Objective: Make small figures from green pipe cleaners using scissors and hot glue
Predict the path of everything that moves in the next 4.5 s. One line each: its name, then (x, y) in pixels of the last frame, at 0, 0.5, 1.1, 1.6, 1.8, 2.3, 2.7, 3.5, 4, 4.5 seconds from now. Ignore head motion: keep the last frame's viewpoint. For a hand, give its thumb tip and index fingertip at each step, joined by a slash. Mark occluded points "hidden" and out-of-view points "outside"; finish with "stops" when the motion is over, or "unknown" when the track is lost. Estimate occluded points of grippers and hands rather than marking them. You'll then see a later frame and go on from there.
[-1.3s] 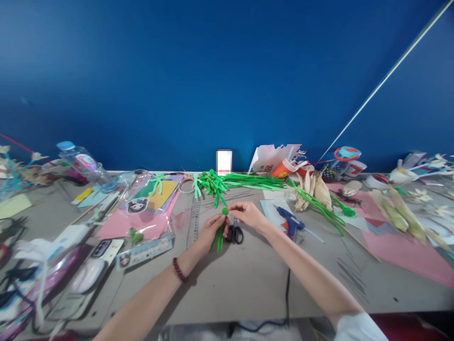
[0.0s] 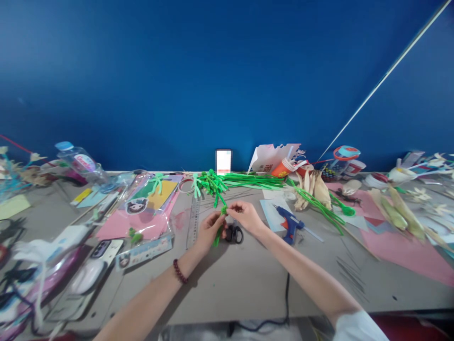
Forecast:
left hand: (226, 216)/(226, 217) (224, 216)/(223, 213) (221, 214)/(222, 218) (221, 215)/(222, 219) (222, 216)/(223, 222) (227, 218)/(226, 220) (225, 218)/(227, 223) (222, 216)/(231, 226) (223, 216)/(223, 227) (222, 219)/(221, 232)
right hand: (228, 211)/(229, 213) (227, 214)/(227, 216) (226, 215)/(225, 214) (226, 212)/(221, 210) (225, 213)/(220, 211) (225, 213)/(226, 214) (228, 214)/(227, 213) (226, 216)/(222, 217) (226, 216)/(220, 214) (224, 219)/(221, 218)

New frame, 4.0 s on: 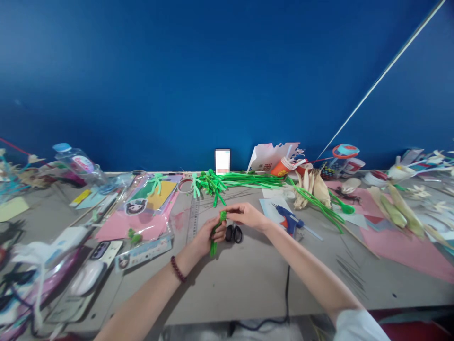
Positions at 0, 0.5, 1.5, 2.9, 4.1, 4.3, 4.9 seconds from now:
green pipe cleaner figure: (219, 226) (218, 229) (217, 230) (226, 219) (229, 218) stops
left hand: (222, 216)/(222, 227) (222, 219)/(220, 231) (218, 217)/(216, 231) (231, 221)/(233, 216) (234, 221)/(232, 218) (234, 222)/(234, 217) (232, 218)/(229, 217)
right hand: (226, 216)/(220, 214) (224, 219)/(220, 218) (224, 220)/(219, 215) (231, 219)/(230, 213) (236, 217)/(228, 214) stops

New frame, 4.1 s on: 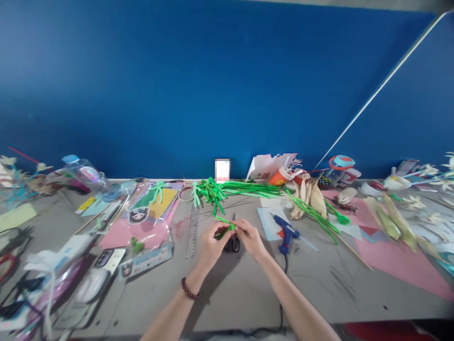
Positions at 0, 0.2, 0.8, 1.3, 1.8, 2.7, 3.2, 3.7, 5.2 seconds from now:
green pipe cleaner figure: (228, 228) (228, 229) (230, 227) (231, 228) (231, 227) (219, 234) (217, 228) (216, 224) (221, 229)
black-handled scissors: (233, 241) (233, 241) (233, 241) (233, 241) (233, 241) (232, 238) (236, 233) (239, 233) (240, 238)
left hand: (232, 232)/(230, 228) (232, 232)/(232, 227) (230, 228)/(227, 227) (233, 232)/(229, 225) (232, 230)/(231, 224) (217, 226)/(219, 223) (218, 222)/(216, 218) (220, 224)/(217, 219) (223, 229)/(220, 225)
right hand: (235, 228)/(227, 224) (235, 228)/(227, 225) (234, 228)/(227, 225) (236, 227)/(230, 223) (235, 228)/(231, 222) (235, 242)/(237, 240) (236, 238)/(241, 244) (237, 239)/(239, 243) (239, 248)/(246, 249)

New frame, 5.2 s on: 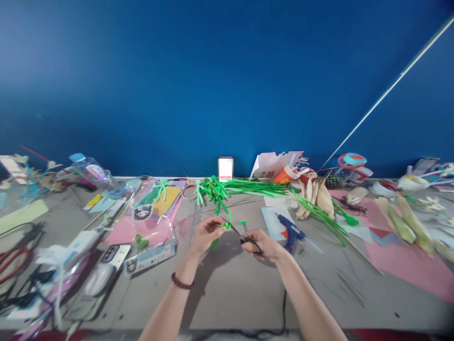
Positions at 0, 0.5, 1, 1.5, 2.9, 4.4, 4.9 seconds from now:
green pipe cleaner figure: (223, 228) (223, 229) (221, 232) (222, 232) (221, 224) (233, 229) (229, 231)
left hand: (226, 228)/(223, 224) (225, 228)/(223, 224) (223, 229)/(221, 225) (225, 229)/(222, 226) (222, 226)/(218, 223) (234, 232)/(232, 227) (233, 233)/(233, 229)
right hand: (241, 247)/(249, 249) (240, 246)/(250, 251) (241, 247)/(248, 255) (239, 248)/(249, 253) (244, 239)/(245, 236) (239, 228)/(238, 229) (240, 229)/(238, 227)

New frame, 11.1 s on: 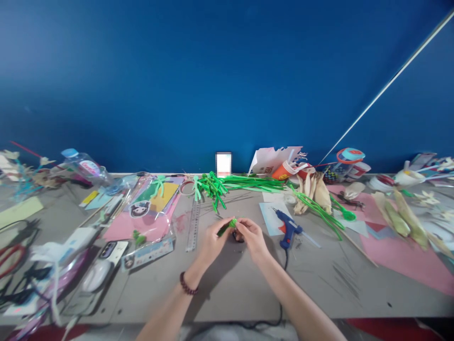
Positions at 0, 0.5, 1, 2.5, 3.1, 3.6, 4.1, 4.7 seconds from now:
left hand: (232, 228)/(234, 219) (229, 227)/(233, 224) (227, 226)/(232, 224) (231, 225)/(227, 235) (232, 225)/(232, 229) (230, 226)/(232, 226) (232, 227)/(233, 227) (231, 226)/(229, 237)

